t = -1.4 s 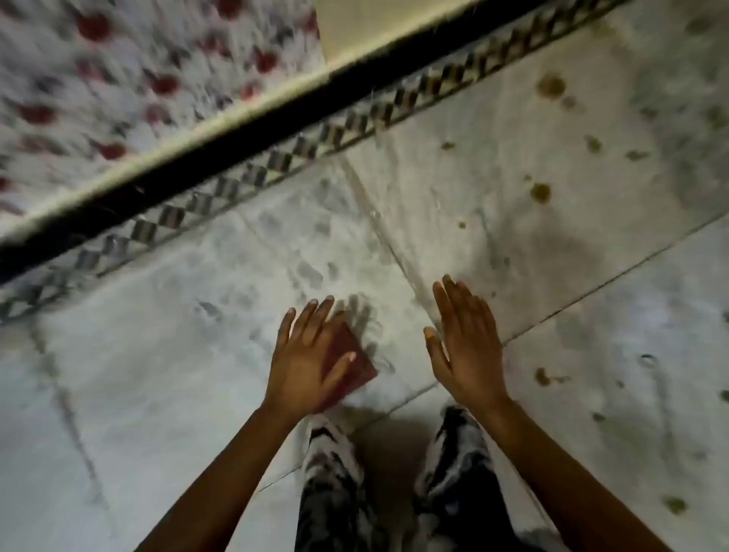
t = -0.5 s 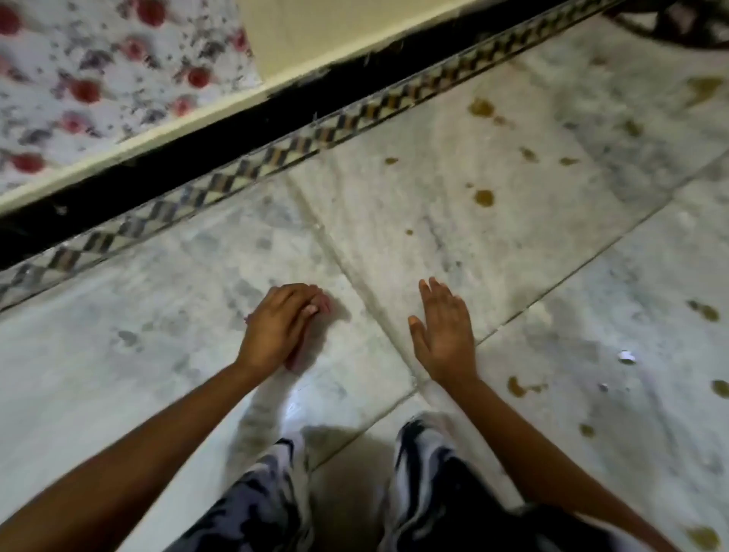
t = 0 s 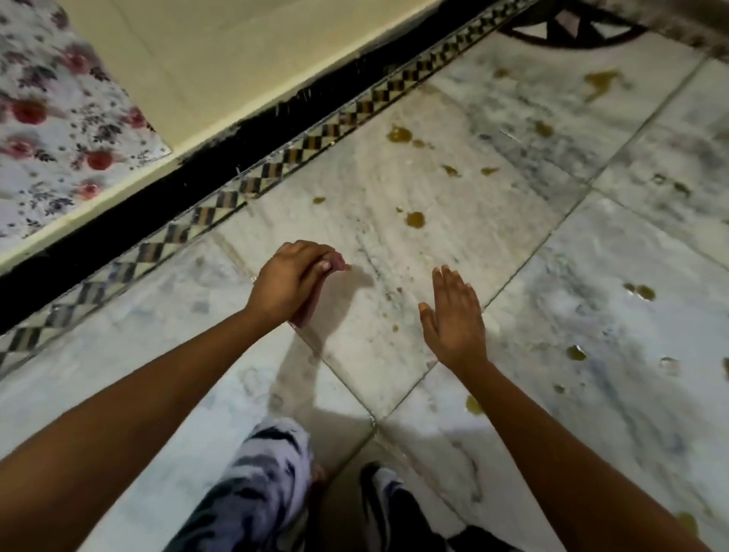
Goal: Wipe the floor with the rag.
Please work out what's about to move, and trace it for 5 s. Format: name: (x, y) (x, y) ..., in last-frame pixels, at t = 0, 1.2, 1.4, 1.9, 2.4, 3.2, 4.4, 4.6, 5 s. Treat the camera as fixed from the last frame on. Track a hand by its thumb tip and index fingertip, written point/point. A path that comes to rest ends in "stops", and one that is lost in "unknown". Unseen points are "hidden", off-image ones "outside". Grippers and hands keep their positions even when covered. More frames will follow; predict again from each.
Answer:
maroon cloth rag: (313, 287) (372, 272) (369, 279) (387, 274) (381, 297) (340, 284) (328, 216) (373, 191) (392, 202)
left hand: (324, 259)/(334, 256) (394, 274)/(405, 254) (391, 282)/(403, 261) (410, 278)/(420, 255) (407, 296)/(405, 268) (361, 288)/(371, 263) (348, 214)/(349, 196) (393, 184)/(396, 168) (415, 199)/(420, 180)
right hand: (424, 303)/(437, 276) (439, 304)/(462, 281) (448, 308)/(476, 285) (449, 308)/(474, 285) (449, 308)/(474, 286) (429, 266)/(455, 248) (430, 254)/(456, 236) stops

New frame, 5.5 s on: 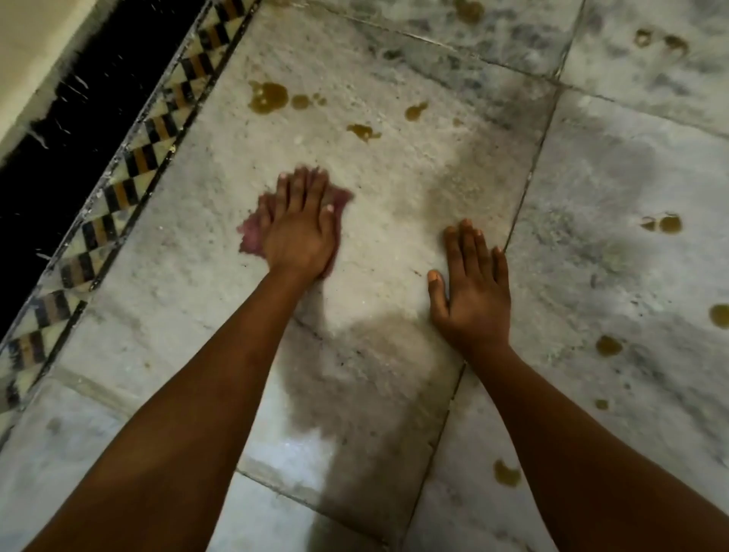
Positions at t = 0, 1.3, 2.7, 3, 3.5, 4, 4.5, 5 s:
maroon cloth rag: (296, 223) (225, 114) (292, 105) (326, 91) (345, 59) (332, 88) (341, 94) (412, 91)
left hand: (326, 206)/(317, 171) (240, 89)/(215, 66) (317, 88)/(317, 59) (353, 74)/(345, 43) (374, 40)/(373, 18) (362, 73)/(342, 44) (373, 72)/(358, 48) (448, 79)/(444, 49)
right hand: (435, 271)/(453, 228) (399, 198)/(432, 157) (395, 195)/(429, 156) (396, 196)/(430, 157) (397, 195)/(431, 159) (397, 196)/(431, 158) (456, 200)/(491, 160) (451, 199)/(487, 162)

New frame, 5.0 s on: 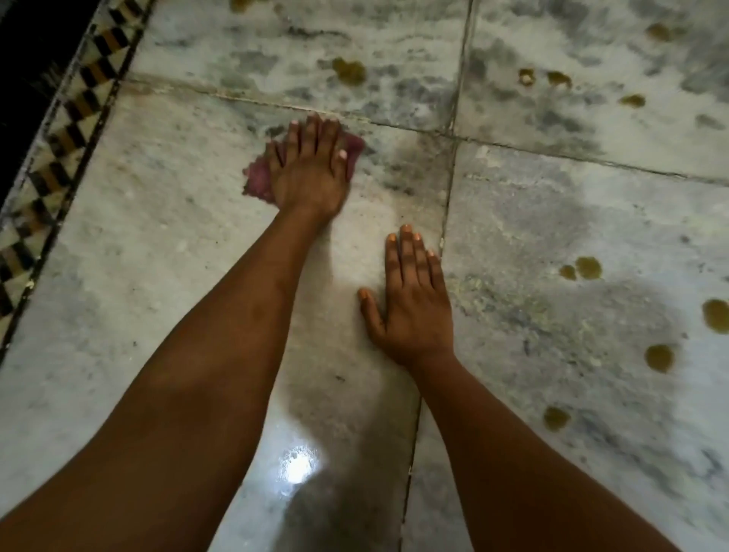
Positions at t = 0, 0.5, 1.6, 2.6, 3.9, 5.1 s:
maroon cloth rag: (305, 165) (327, 159) (208, 165) (290, 334) (559, 288) (492, 185)
left hand: (339, 149)/(330, 116) (363, 160)/(372, 128) (240, 146)/(228, 117) (267, 294)/(309, 291) (591, 260)/(580, 240) (538, 168)/(520, 138)
right hand: (363, 284)/(395, 233) (365, 284)/(396, 235) (363, 284)/(394, 235) (460, 377)/(475, 299) (680, 414)/(721, 377) (668, 408)/(711, 374)

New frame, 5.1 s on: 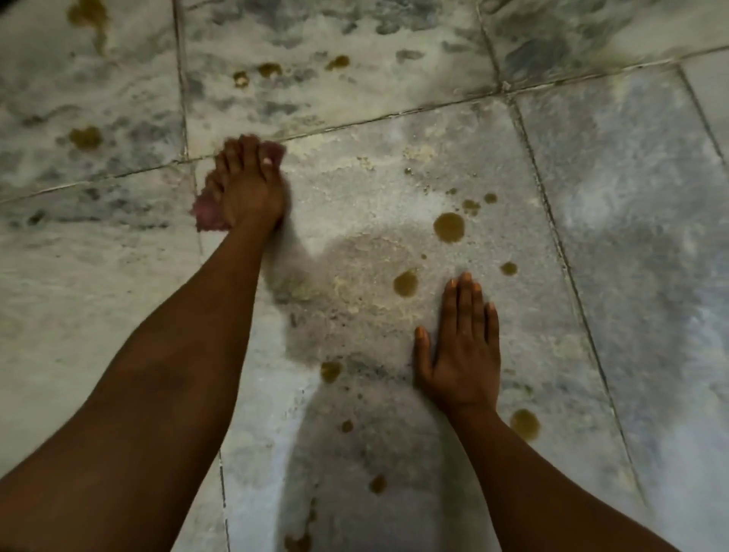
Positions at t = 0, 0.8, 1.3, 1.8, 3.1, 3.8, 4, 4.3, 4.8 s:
maroon cloth rag: (239, 188) (392, 129) (429, 132) (414, 156) (345, 263) (482, 266) (456, 271) (511, 274) (501, 338)
left hand: (264, 159)/(246, 137) (435, 124)/(437, 93) (473, 135)/(476, 102) (459, 158)/(462, 125) (382, 246)/(370, 209) (531, 280)/(536, 245) (496, 291)/(507, 253) (563, 286)/(565, 249) (557, 338)/(563, 306)
right hand: (422, 324)/(457, 279) (421, 325)/(454, 281) (420, 325)/(454, 281) (422, 324)/(454, 281) (428, 358)/(461, 313) (562, 397)/(586, 352) (560, 398)/(583, 352) (561, 397)/(587, 351) (581, 465)/(595, 419)

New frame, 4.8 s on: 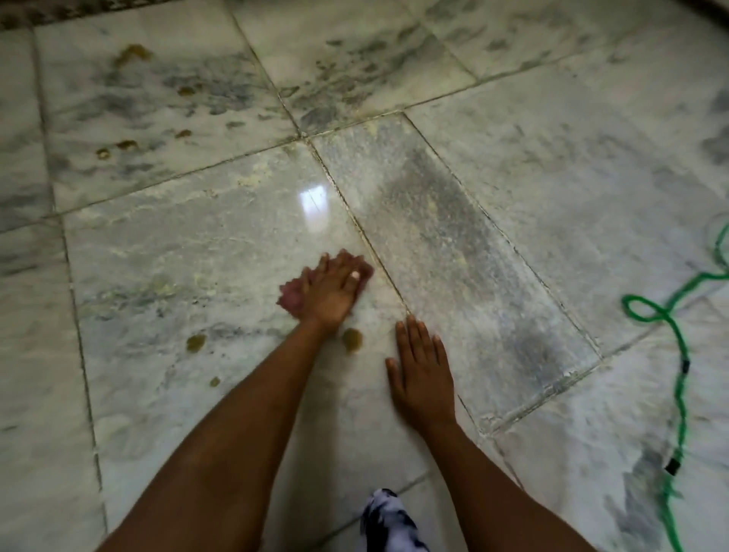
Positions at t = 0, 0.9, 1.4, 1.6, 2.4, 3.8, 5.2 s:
maroon cloth rag: (326, 286) (309, 303) (272, 327) (220, 289) (144, 359) (166, 361) (201, 427)
left hand: (358, 273)/(361, 254) (342, 303)/(343, 274) (307, 323)/(295, 294) (245, 277)/(233, 252) (174, 343)/(163, 314) (196, 347)/(186, 316) (225, 432)/(237, 400)
right hand: (392, 352)/(402, 324) (391, 357)/(401, 323) (314, 347)/(325, 313) (301, 350)/(315, 313) (301, 352)/(315, 313) (320, 383)/(326, 342) (304, 405)/(301, 361)

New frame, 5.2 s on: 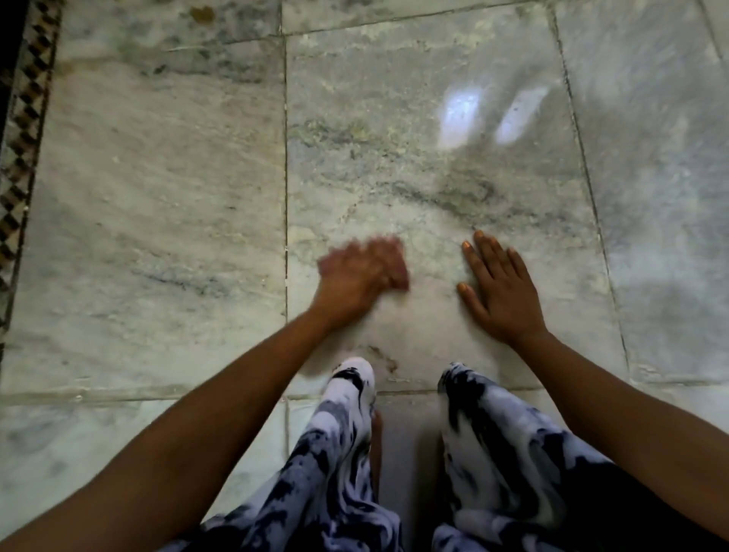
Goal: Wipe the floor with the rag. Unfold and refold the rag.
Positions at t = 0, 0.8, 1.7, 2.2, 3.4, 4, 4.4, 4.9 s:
maroon cloth rag: (367, 264) (346, 186) (449, 189) (402, 235) (388, 40) (370, 50) (366, 28) (400, 22)
left hand: (385, 275)/(399, 254) (371, 187)/(375, 165) (472, 202)/(481, 184) (409, 207)/(426, 202) (374, 12)/outside outside outside outside
right hand: (460, 281)/(466, 243) (499, 267)/(519, 231) (500, 267)/(515, 233) (502, 243)/(521, 213) outside (420, 25)/(421, 49) outside outside

